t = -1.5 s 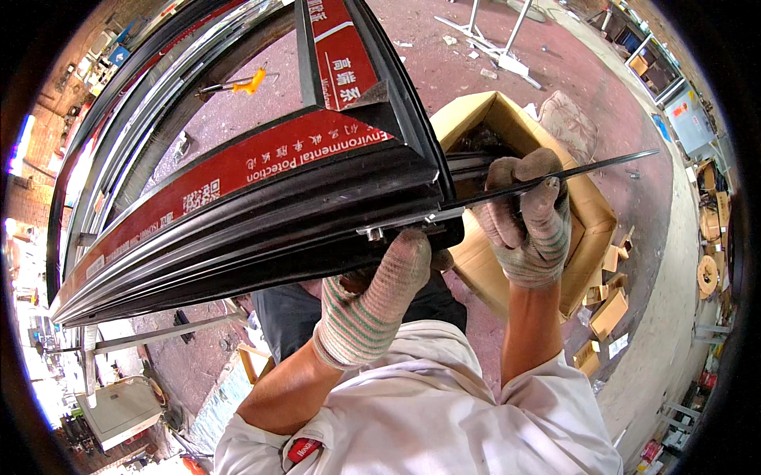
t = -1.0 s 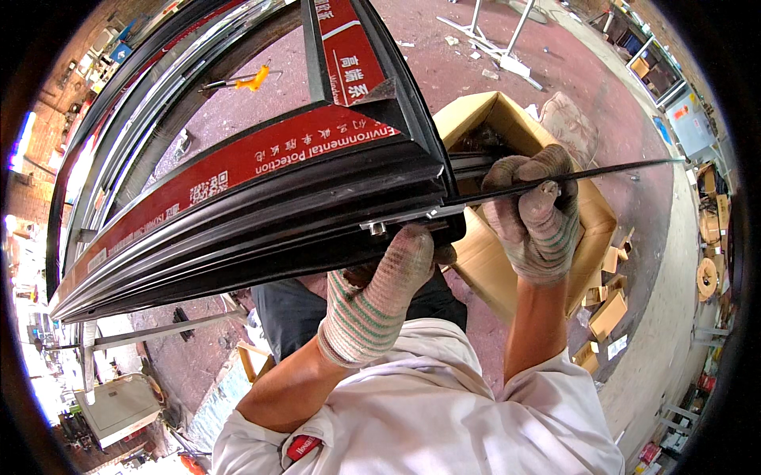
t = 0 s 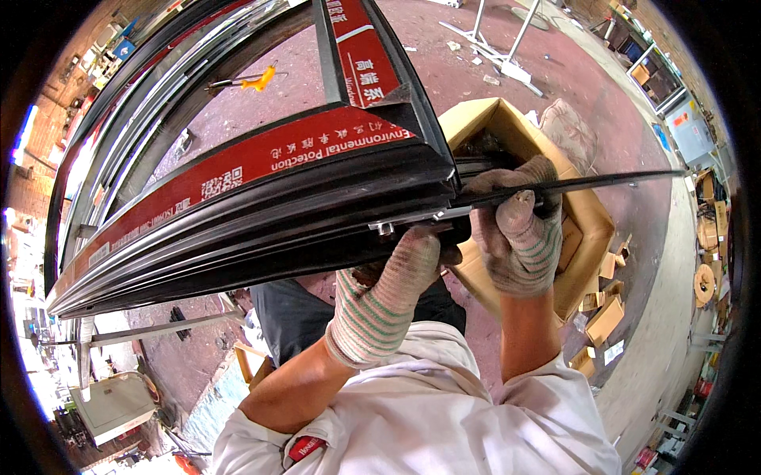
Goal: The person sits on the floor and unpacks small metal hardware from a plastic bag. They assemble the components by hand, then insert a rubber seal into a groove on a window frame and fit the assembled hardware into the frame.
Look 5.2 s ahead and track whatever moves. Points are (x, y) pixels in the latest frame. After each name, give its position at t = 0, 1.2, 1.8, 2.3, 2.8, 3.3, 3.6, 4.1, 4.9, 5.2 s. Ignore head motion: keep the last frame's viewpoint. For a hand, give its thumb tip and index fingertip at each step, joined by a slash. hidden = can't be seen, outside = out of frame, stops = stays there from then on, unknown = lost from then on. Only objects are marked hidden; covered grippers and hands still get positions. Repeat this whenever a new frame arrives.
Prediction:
long black connecting strip: (568, 184) (565, 179) (563, 196) (556, 202) (474, 203) (398, 211) (371, 220) (325, 233) (337, 226) (337, 226)
small silver locking slider: (409, 218) (407, 221) (407, 223) (385, 225) (261, 254) (172, 280) (154, 286) (131, 295) hidden hidden
handful of small metal fittings: hidden hidden hidden hidden hidden (517, 224) (554, 216) (505, 225) (492, 234) (476, 236)
left hand: (406, 223)/(421, 207) (409, 221)/(425, 210) (411, 228)/(426, 220) (395, 229)/(420, 223) (422, 229)/(426, 207) (423, 228)/(419, 199) (419, 224)/(420, 201) (452, 271)/(445, 259) (461, 277)/(446, 268) (455, 262)/(450, 247)
right hand: (517, 200)/(512, 178) (506, 202)/(508, 177) (516, 211)/(511, 188) (493, 212)/(491, 190) (538, 197)/(509, 187) (554, 192)/(527, 175) (561, 186)/(537, 171) (542, 190)/(492, 172) (534, 204)/(488, 182) (508, 203)/(468, 189)

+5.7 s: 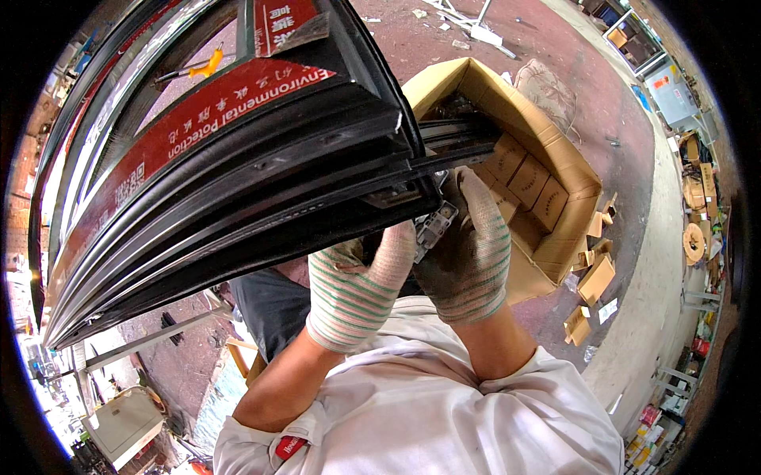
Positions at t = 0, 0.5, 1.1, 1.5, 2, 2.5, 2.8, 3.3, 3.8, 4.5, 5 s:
long black connecting strip: (288, 198) (288, 198) (288, 198) (288, 198) (259, 222) (227, 238) (210, 246) (205, 245) (205, 244) (196, 244) (196, 244)
grey slotted metal latch: (428, 235) (433, 217) (501, 174) (497, 159) (450, 172) (413, 182) (388, 190) (380, 190) (384, 189) (362, 195) (373, 191)
left hand: (410, 224)/(405, 198) (395, 207)/(393, 258) (377, 240)/(389, 207) (329, 226)/(341, 203) (330, 219)/(367, 202) (344, 210)/(375, 228) (345, 208)/(377, 228) (335, 226)/(371, 215) (336, 215)/(365, 240) (332, 229)/(357, 203) (332, 234)/(343, 200)
right hand: (483, 172)/(438, 154) (466, 195)/(446, 179) (551, 160)/(527, 154) (548, 147)/(527, 142) (497, 157)/(493, 141) (448, 164)/(454, 151) (425, 181)/(440, 164) (423, 189)/(443, 164) (433, 189)/(436, 158) (438, 156)/(433, 155) (447, 138)/(454, 149)

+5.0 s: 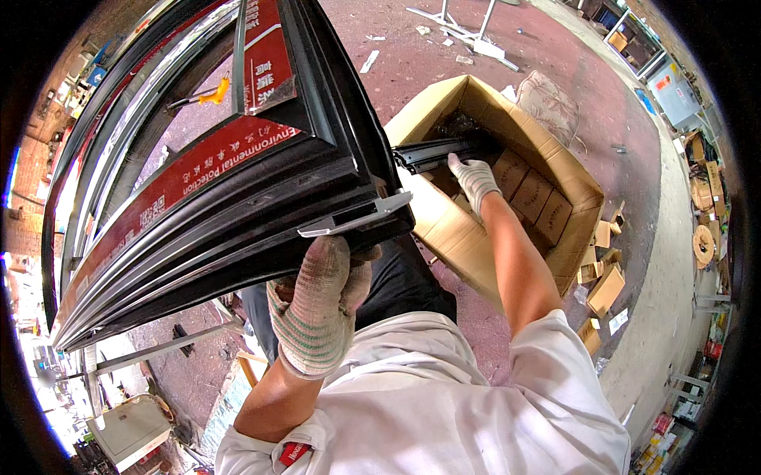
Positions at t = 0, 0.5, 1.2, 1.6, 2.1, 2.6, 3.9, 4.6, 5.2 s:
long black connecting strip: hidden hidden hidden hidden (464, 198) (518, 131) (513, 155) (512, 160) (506, 153)
handful of small metal fittings: hidden hidden hidden hidden hidden (515, 164) (474, 195) (465, 199) hidden
left hand: (319, 254)/(330, 224) (319, 255)/(331, 218) (318, 255)/(323, 221) (306, 247)/(327, 222) (310, 246)/(337, 224) (318, 236)/(349, 218) (321, 228)/(365, 224) (346, 243)/(341, 210) (358, 248)/(337, 212)
right hand: (443, 156)/(451, 166) (444, 159)/(444, 165) (455, 164)/(456, 169) (454, 168)/(456, 171) (465, 173)/(463, 176) (555, 122)/(522, 107) (500, 178)/(477, 149) (491, 182)/(471, 158) (481, 192)/(467, 157)

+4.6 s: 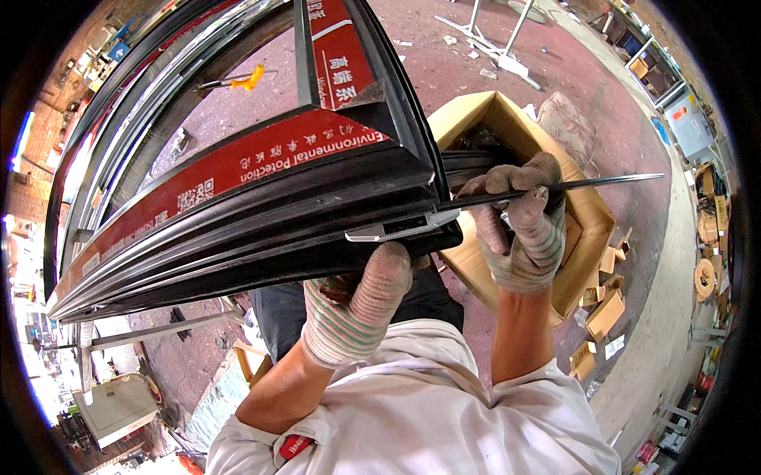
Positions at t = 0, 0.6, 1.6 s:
right hand: (534, 207)/(515, 180) (525, 215)/(514, 179) (516, 197)/(498, 184)

